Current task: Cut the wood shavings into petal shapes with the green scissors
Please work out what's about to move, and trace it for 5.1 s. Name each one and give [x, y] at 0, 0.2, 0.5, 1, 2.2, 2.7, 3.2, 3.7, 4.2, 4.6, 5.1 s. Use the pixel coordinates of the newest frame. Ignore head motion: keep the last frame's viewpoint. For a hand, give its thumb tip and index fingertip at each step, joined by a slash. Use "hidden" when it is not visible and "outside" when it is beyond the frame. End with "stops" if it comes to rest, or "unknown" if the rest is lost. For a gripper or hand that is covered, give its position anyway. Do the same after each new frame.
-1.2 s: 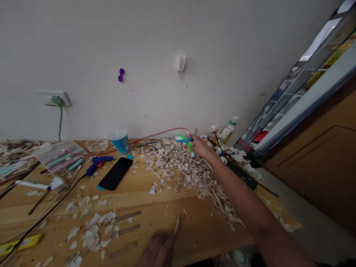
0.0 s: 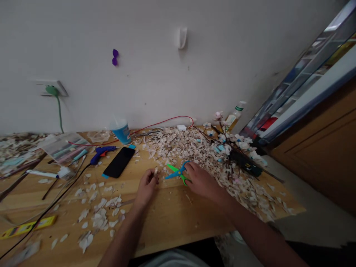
green and blue scissors: [180, 173] [179, 176] [177, 181] [176, 181] [177, 186] [180, 187] [182, 191] [182, 191] [185, 192] [185, 190] [184, 194]
pale wood shaving strip: [155, 173] [156, 175] [155, 181] [153, 182] [155, 185] [158, 184] [159, 183] [161, 185] stops
left hand: [159, 173]/[158, 174] [158, 175]/[161, 176] [161, 179]/[164, 173] [159, 181]/[162, 175] [162, 183]/[165, 177] [163, 184]/[166, 179] [163, 183]/[166, 180] [166, 186]/[169, 181] stops
right hand: [188, 178]/[185, 172] [187, 180]/[184, 172] [186, 184]/[183, 177] [185, 185]/[182, 180] [187, 188]/[185, 182] [190, 190]/[187, 183] [191, 197]/[190, 192] [191, 199]/[189, 192] [193, 200]/[192, 193] [193, 198]/[193, 191] [194, 201]/[192, 194]

